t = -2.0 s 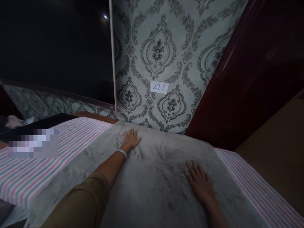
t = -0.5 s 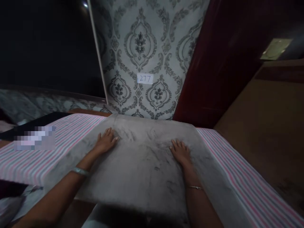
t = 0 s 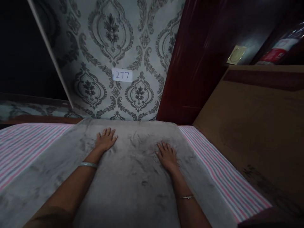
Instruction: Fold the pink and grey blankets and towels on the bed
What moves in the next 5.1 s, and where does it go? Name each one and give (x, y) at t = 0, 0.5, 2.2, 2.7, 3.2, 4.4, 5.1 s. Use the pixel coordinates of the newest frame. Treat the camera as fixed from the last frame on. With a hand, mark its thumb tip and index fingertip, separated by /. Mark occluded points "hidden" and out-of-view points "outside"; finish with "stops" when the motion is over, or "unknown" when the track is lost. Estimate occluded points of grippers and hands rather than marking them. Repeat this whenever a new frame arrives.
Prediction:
right hand: (157, 152)/(158, 144) (123, 138)/(127, 131) (149, 140)/(150, 137) (167, 128)/(171, 125) (181, 145)/(185, 139) (140, 182)/(131, 164) (140, 131)/(141, 126)

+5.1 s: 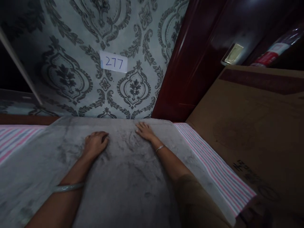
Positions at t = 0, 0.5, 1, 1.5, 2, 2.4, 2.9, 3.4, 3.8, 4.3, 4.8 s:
left hand: (107, 137)/(108, 134) (106, 137)/(107, 133) (105, 138)/(107, 134) (128, 131)/(125, 123) (128, 151)/(130, 139) (129, 176)/(134, 157) (110, 154)/(105, 142) (45, 161)/(36, 152) (86, 135)/(80, 129) (56, 142)/(47, 135) (82, 155)/(84, 141)
right hand: (135, 131)/(135, 125) outside/(98, 211) (135, 138)/(135, 131) (134, 140)/(134, 133) (137, 135)/(136, 129) (135, 141)/(131, 134) stops

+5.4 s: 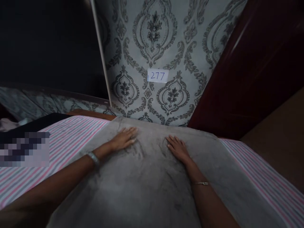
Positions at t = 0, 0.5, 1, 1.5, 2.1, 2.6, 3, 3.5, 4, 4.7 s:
left hand: (136, 145)/(138, 135) (143, 161)/(149, 149) (155, 135)/(154, 127) (175, 178)/(182, 177) (158, 143)/(158, 135) (158, 144)/(160, 136) (145, 152)/(148, 143) (103, 155)/(105, 144) (97, 159)/(100, 147) unknown
right hand: (168, 145)/(166, 138) (168, 144)/(165, 138) (179, 135)/(178, 130) (186, 135)/(184, 128) (170, 141)/(170, 134) (212, 158)/(216, 152) (224, 173)/(227, 165) (234, 185)/(233, 175) (235, 185)/(236, 176) (232, 162)/(235, 161)

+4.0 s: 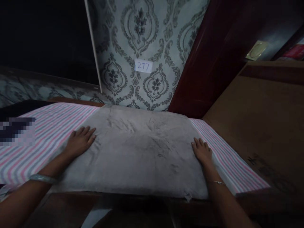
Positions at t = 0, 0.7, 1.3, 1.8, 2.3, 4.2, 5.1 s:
grey plush towel: (138, 147) (138, 147) (138, 147) (138, 147) (138, 147) (137, 145) (140, 156)
right hand: (193, 142)/(195, 139) (193, 131)/(196, 131) (193, 127)/(194, 124) (195, 130)/(194, 126) (192, 130)/(192, 126) (152, 131)/(152, 119) (167, 148)/(164, 146)

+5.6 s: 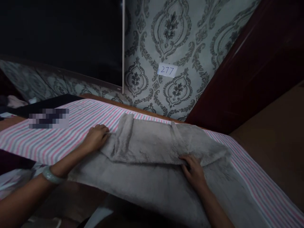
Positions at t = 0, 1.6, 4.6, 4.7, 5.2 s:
grey plush towel: (154, 165) (149, 147) (146, 153) (147, 155) (150, 167)
right hand: (183, 164)/(178, 160) (218, 155)/(216, 150) (232, 166)/(227, 165) (235, 166)/(229, 165) (245, 170)/(242, 169)

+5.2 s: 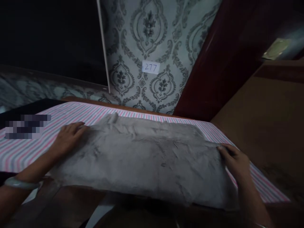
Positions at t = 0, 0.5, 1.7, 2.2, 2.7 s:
grey plush towel: (143, 158) (148, 158) (144, 142) (149, 88) (146, 135)
left hand: (80, 134)/(87, 130) (96, 134)/(99, 131) unknown
right hand: (218, 146)/(217, 147) (220, 147)/(222, 147) (260, 130)/(259, 127) (272, 83)/(265, 88) (210, 164)/(208, 163)

